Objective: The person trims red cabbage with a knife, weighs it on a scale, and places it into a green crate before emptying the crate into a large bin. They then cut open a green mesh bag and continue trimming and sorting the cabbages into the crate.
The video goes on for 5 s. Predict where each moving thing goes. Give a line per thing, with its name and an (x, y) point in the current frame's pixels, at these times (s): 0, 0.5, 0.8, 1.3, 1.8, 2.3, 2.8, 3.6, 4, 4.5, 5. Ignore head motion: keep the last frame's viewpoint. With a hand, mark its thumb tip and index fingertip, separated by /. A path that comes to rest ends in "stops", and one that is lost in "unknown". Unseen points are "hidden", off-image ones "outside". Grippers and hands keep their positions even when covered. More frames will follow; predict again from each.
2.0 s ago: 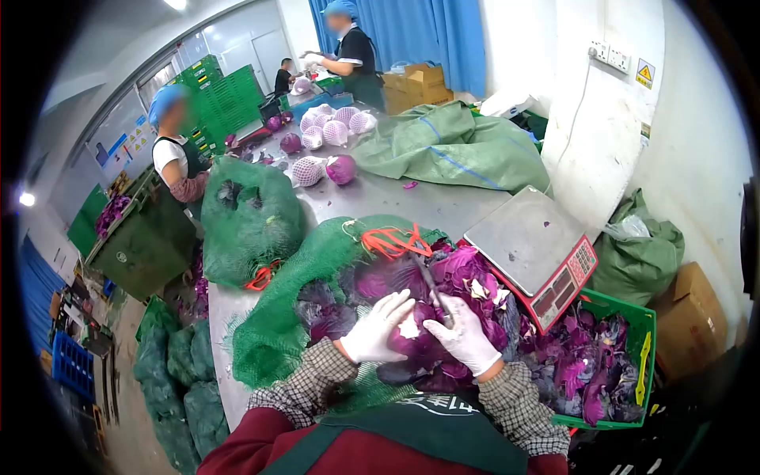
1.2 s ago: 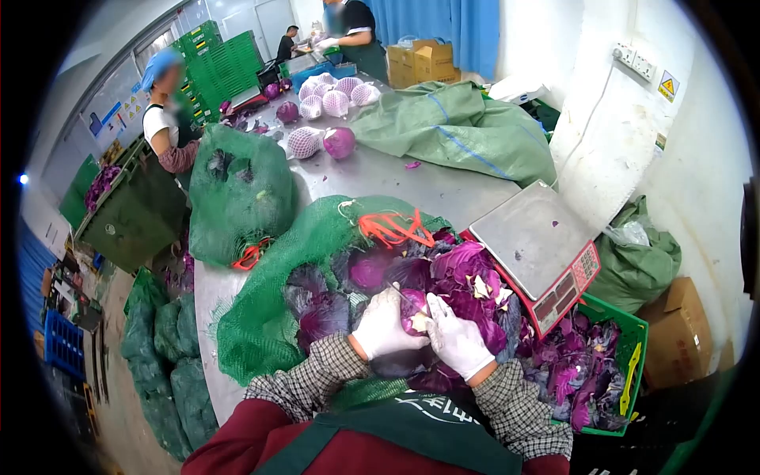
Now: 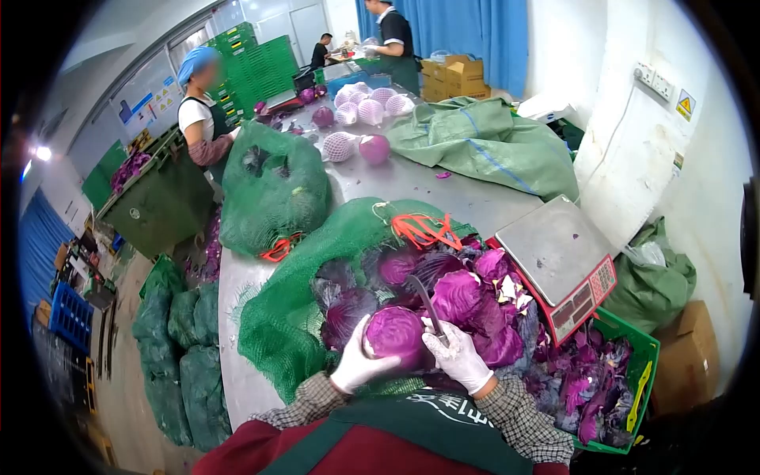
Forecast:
red cabbage: (395, 337) (414, 325) (412, 327) (414, 330) (402, 336) (409, 338) (393, 318) (375, 344) (384, 343) (383, 364) (398, 360)
curved knife: (431, 312) (456, 314) (425, 328) (424, 322) (510, 285) (446, 337) (467, 302) (480, 282) (461, 305) (506, 303) (449, 338)
left hand: (398, 360)/(374, 314) (399, 336)/(394, 286) (404, 336)/(395, 290) (414, 343)/(397, 291) (384, 346)/(397, 294) (409, 354)/(406, 296) (351, 309)/(393, 283) (395, 309)/(447, 327) (408, 310)/(446, 346) (413, 334)/(461, 354) (426, 338)/(444, 375)
right hand: (426, 339)/(427, 322) (441, 346)/(452, 317) (439, 348)/(447, 311) (444, 341)/(445, 312) (503, 300)/(493, 288) (438, 342)/(434, 320) (441, 342)/(455, 297) (483, 305)/(487, 305) (449, 345)/(447, 301) (492, 334)/(496, 328) (446, 376)/(446, 360)

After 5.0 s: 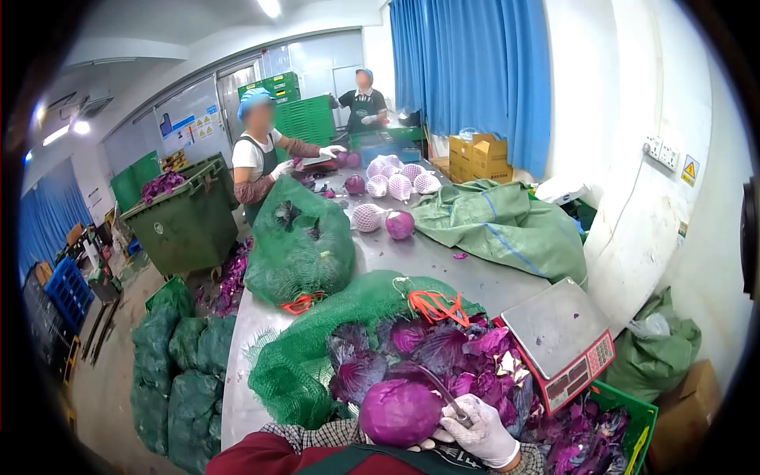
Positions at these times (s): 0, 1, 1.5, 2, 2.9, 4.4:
red cabbage: (400, 412) (455, 383) (480, 373) (467, 374) (447, 382) (389, 389)
curved knife: (446, 397) (504, 374) (488, 415) (483, 409) (462, 372) (521, 349)
left hand: (427, 398)/(439, 429) (409, 363)/(447, 366) (469, 394)/(469, 337) (448, 382)/(464, 344) (449, 405)/(442, 348) (372, 379)/(383, 373)
right hand: (441, 428)/(442, 414) (477, 404)/(490, 370) (517, 382)/(488, 379) (502, 377)/(476, 384) (466, 389)/(471, 377) (514, 369)/(518, 363)

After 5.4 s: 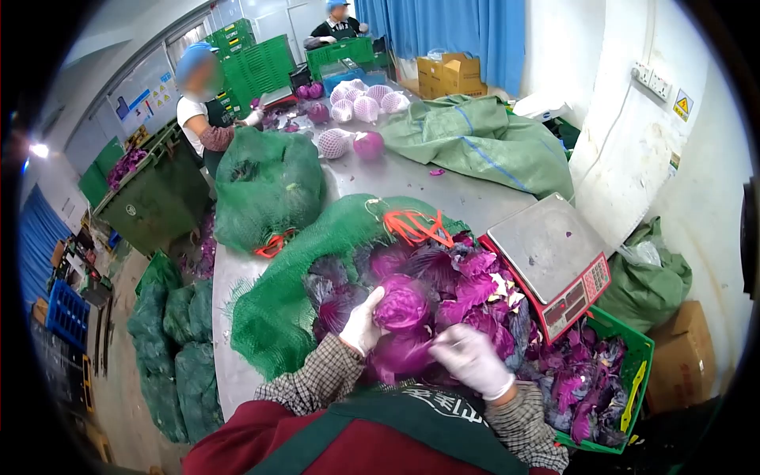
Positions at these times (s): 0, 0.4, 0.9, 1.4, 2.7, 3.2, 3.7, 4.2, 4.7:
red cabbage: (401, 304) (397, 330) (393, 346) (389, 366) (403, 377) (409, 319) (404, 317) (383, 307) (409, 309)
curved knife: (432, 325) (437, 302) (466, 311) (432, 352) (467, 289) (453, 316) (415, 332) (455, 305) (491, 294)
left hand: (380, 289)/(394, 288) (378, 324)/(396, 287) (373, 343)/(397, 297) (377, 367)/(414, 314) (389, 384)/(432, 317) (378, 295)/(415, 302) (379, 300)/(406, 301) (351, 289)/(389, 281) (370, 290)/(417, 286)
right hand: (432, 352)/(436, 338) (423, 343)/(432, 307) (457, 305)/(459, 304) (418, 375)/(411, 343) (457, 318)/(463, 291) (427, 343)/(444, 309) (409, 342)/(407, 307) (427, 335)/(440, 293) (468, 308)/(463, 290)

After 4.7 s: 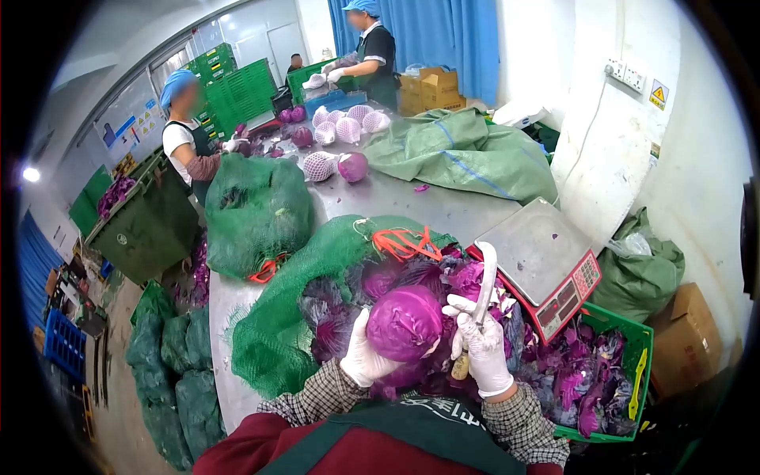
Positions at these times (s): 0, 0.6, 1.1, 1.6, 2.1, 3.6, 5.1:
red cabbage: (404, 323) (408, 304) (489, 258) (531, 233) (533, 232) (474, 258) (431, 290)
curved knife: (481, 302) (447, 314) (562, 368) (549, 374) (536, 376) (542, 282) (453, 290)
left hand: (365, 307)/(410, 300) (368, 294)/(418, 283) (474, 247)/(481, 240) (538, 228)/(517, 214) (537, 222)/(517, 184) (468, 284)/(469, 220) (433, 316)/(421, 251)
right hand: (460, 317)/(454, 300) (435, 340)/(444, 313) (545, 382)/(545, 376) (532, 386)/(527, 389) (511, 391)/(511, 381) (519, 307)/(524, 292) (450, 312)/(455, 292)

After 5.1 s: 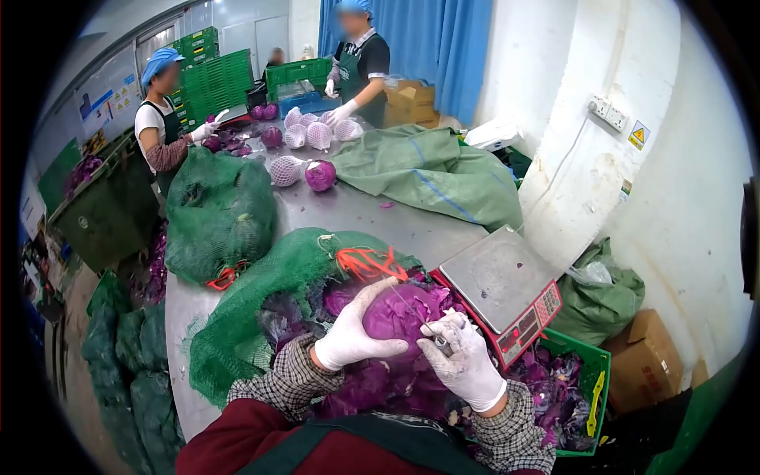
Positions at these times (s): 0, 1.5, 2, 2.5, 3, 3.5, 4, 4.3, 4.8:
red cabbage: (401, 321) (388, 372) (377, 383) (376, 402) (379, 406) (374, 408) (354, 312) (327, 253) (295, 217)
curved knife: (425, 324) (437, 331) (458, 310) (423, 413) (462, 402) (463, 311) (426, 351) (418, 354) (421, 344)
left hand: (403, 348)/(393, 281) (379, 375)/(400, 339) (352, 379)/(397, 352) (355, 366)/(397, 376) (363, 369)/(395, 375) (355, 372)/(391, 380) (311, 288)/(354, 289) (286, 241)/(321, 236) (280, 207)/(292, 215)
right hand: (421, 346)/(428, 327) (419, 360)/(432, 323) (434, 336)/(425, 336) (451, 414)/(435, 397) (468, 410)/(452, 389) (437, 346)/(437, 344) (405, 375)/(400, 368) (401, 374)/(396, 369) (406, 363)/(398, 361)

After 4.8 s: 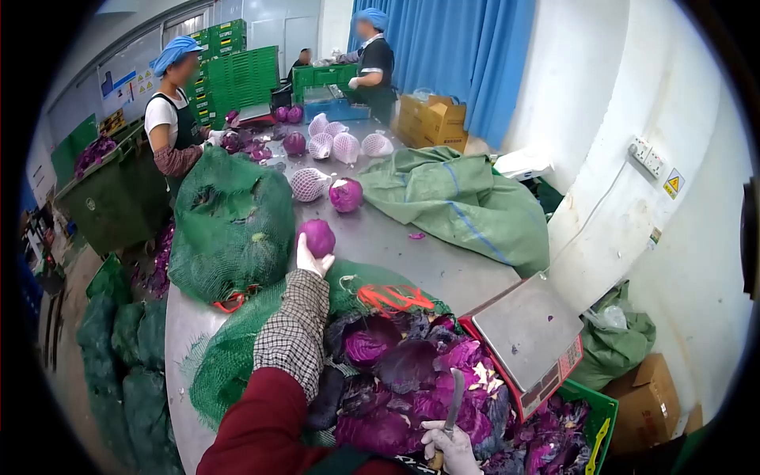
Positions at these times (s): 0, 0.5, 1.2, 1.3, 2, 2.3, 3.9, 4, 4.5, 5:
red cabbage: (315, 239) (306, 206) stops
curved knife: (452, 411) (473, 412) (388, 294) (383, 309) (567, 430) hidden hidden hidden hidden hidden
green mesh bag with orange drawstring: (255, 342) (255, 342) (284, 380) (298, 373) outside outside hidden hidden outside hidden
left hand: (301, 231)/(312, 239) (336, 394)/(331, 370) (275, 462)/(233, 441) (325, 473)/(296, 450) outside outside (617, 433)/(617, 418) (647, 445)/(648, 404) (569, 432)/(571, 410) unknown
right hand: (436, 429)/(426, 425) (448, 443)/(446, 429) (398, 315)/(397, 298) (397, 329)/(397, 323) (564, 451)/(561, 443) (620, 436)/(617, 430) (691, 402)/(691, 398) unknown

